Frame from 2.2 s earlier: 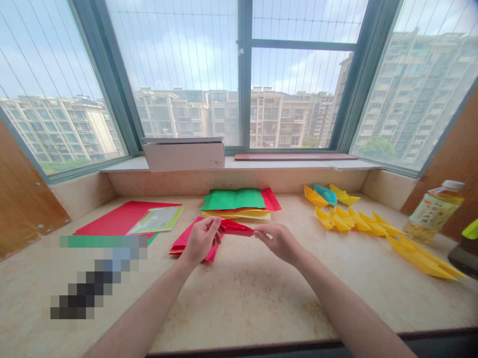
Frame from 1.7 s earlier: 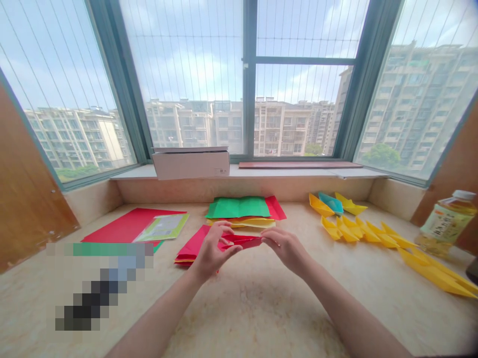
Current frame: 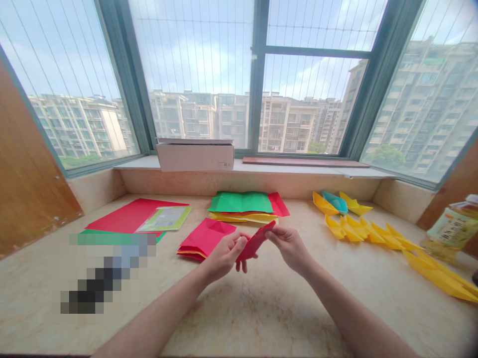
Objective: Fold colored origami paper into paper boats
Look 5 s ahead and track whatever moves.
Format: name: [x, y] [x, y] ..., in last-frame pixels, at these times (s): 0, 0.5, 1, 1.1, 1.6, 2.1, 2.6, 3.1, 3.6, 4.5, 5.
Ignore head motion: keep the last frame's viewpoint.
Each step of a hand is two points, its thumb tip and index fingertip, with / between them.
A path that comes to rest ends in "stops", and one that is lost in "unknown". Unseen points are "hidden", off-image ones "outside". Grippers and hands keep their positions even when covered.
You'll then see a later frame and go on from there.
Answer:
red paper boat: [255, 242] [252, 244] [250, 235] [251, 235] [252, 241] [254, 247] [255, 248] [255, 249] [257, 255] stops
left hand: [247, 238]/[253, 246] [254, 246]/[258, 240] [251, 239]/[250, 236] [253, 241]/[251, 237] [258, 259]/[262, 241] [245, 232]/[252, 245] [256, 250]/[258, 241] [252, 246]/[253, 232] [251, 245]/[256, 248] [256, 257]/[256, 251] [251, 256]/[257, 252]
right hand: [265, 233]/[258, 237] [259, 236]/[256, 222] [256, 244]/[253, 240] [256, 242]/[253, 241] [258, 242]/[254, 239] [259, 246]/[252, 242] [262, 243]/[255, 240] [260, 244]/[252, 241] [260, 246]/[254, 246] [256, 251]/[253, 252] [255, 251]/[253, 254]

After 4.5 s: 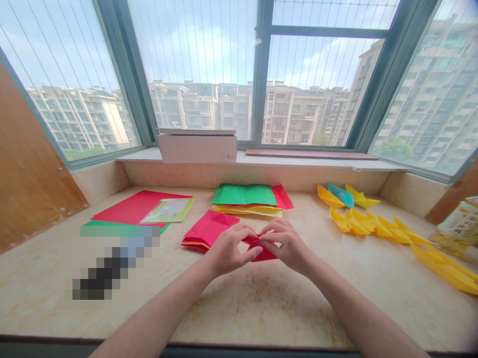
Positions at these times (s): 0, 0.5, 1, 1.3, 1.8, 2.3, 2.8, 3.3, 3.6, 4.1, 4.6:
left hand: [260, 249]/[260, 243] [254, 248]/[261, 244] [250, 239]/[251, 241] [250, 236]/[253, 237] [251, 238]/[253, 241] [250, 236]/[250, 241] [251, 237]/[252, 243] [252, 239]/[253, 243] [253, 241]/[254, 246] stops
right hand: [260, 243]/[257, 244] [259, 243]/[257, 245] [264, 240]/[257, 229] [265, 238]/[260, 233] [264, 237]/[262, 237] [264, 236]/[261, 235] [262, 240]/[258, 240] [264, 240]/[259, 241] [264, 242]/[261, 244] [262, 246]/[260, 246] [262, 240]/[261, 239]

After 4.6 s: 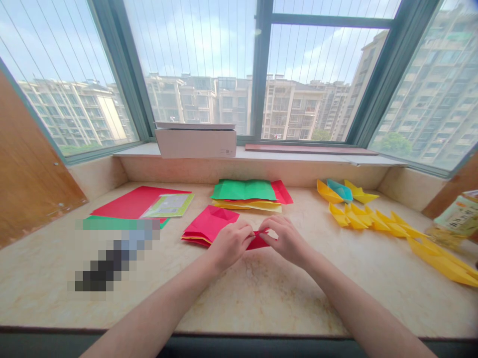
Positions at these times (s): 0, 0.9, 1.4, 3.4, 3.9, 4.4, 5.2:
red paper boat: [257, 241] [256, 241] [258, 244] [252, 231] [245, 234] [242, 230] [255, 234]
left hand: [253, 236]/[253, 242] [253, 236]/[254, 241] [254, 239]/[253, 244] [245, 230]/[244, 235] [248, 242]/[249, 227] [223, 211]/[224, 218] [226, 210]/[226, 217]
right hand: [261, 235]/[261, 234] [260, 240]/[261, 236] [259, 240]/[261, 242] [260, 232]/[258, 232] [256, 231]/[254, 230] [253, 227]/[250, 225] [262, 226]/[265, 232]

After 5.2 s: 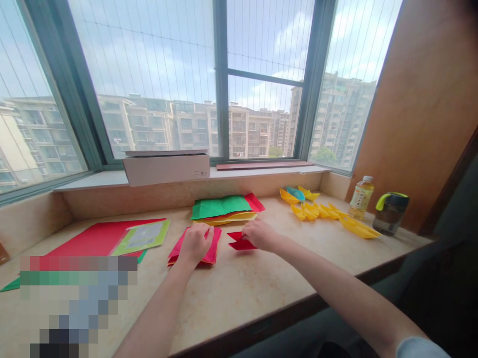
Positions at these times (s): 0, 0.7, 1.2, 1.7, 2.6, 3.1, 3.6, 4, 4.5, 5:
red paper boat: [242, 241] [337, 224] [338, 228] stops
creased red paper sheet: [196, 246] [196, 246] [196, 246] [196, 246] [197, 242] [205, 219] [235, 226] [235, 229] [233, 222] [225, 222]
left hand: [212, 228]/[212, 234] [214, 228]/[214, 235] [213, 228]/[212, 235] [214, 238]/[209, 236] [214, 243]/[210, 249] [209, 227]/[213, 228] [238, 246]/[245, 239] [236, 248]/[244, 240] [234, 233]/[236, 221] [220, 221]/[220, 217]
right hand: [246, 234]/[249, 239] [336, 221]/[338, 224] [337, 224]/[340, 226] unknown

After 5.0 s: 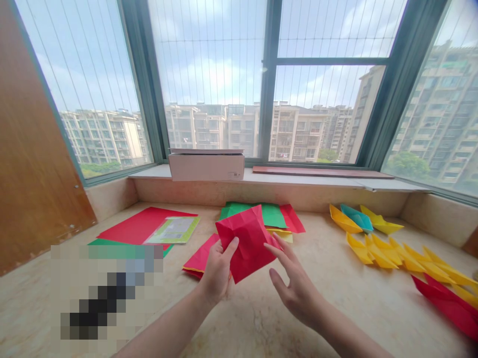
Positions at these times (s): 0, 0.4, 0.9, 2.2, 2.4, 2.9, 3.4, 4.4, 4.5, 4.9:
creased red paper sheet: [246, 242] [251, 237] [266, 245] [270, 271] [273, 274] [274, 284] [274, 286] [276, 281] stops
left hand: [241, 238]/[243, 231] [242, 241]/[246, 235] [241, 240]/[248, 238] [251, 248]/[254, 242] [249, 251]/[252, 249] [259, 260]/[256, 255] [264, 264]/[262, 269] stops
right hand: [275, 271]/[265, 245] [274, 253]/[269, 241] [291, 238]/[286, 243] [291, 248]/[288, 249] [293, 249]/[292, 251] [292, 260]/[291, 262] [291, 262]/[288, 266] [293, 257]/[285, 258] stops

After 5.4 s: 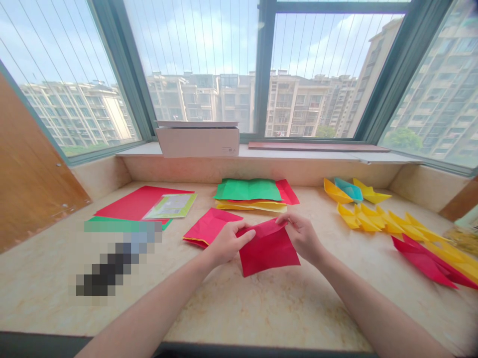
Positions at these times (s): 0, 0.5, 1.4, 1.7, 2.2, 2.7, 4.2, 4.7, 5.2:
creased red paper sheet: [268, 247] [268, 247] [268, 247] [268, 245] [270, 244] [269, 242] [260, 224] [263, 224] [262, 221]
left hand: [258, 231]/[259, 234] [258, 232]/[259, 236] [258, 232]/[260, 234] [258, 232]/[259, 230] [259, 234]/[260, 234] [258, 231]/[258, 234] [260, 228]/[264, 223] [259, 226]/[264, 223] [255, 223]/[260, 223]
right hand: [285, 224]/[278, 226] [285, 224]/[278, 226] [285, 224]/[278, 226] [286, 224]/[279, 224] [287, 222]/[279, 223] [295, 215]/[295, 203] [273, 225]/[273, 206] [275, 225]/[269, 209] [292, 221]/[298, 234]

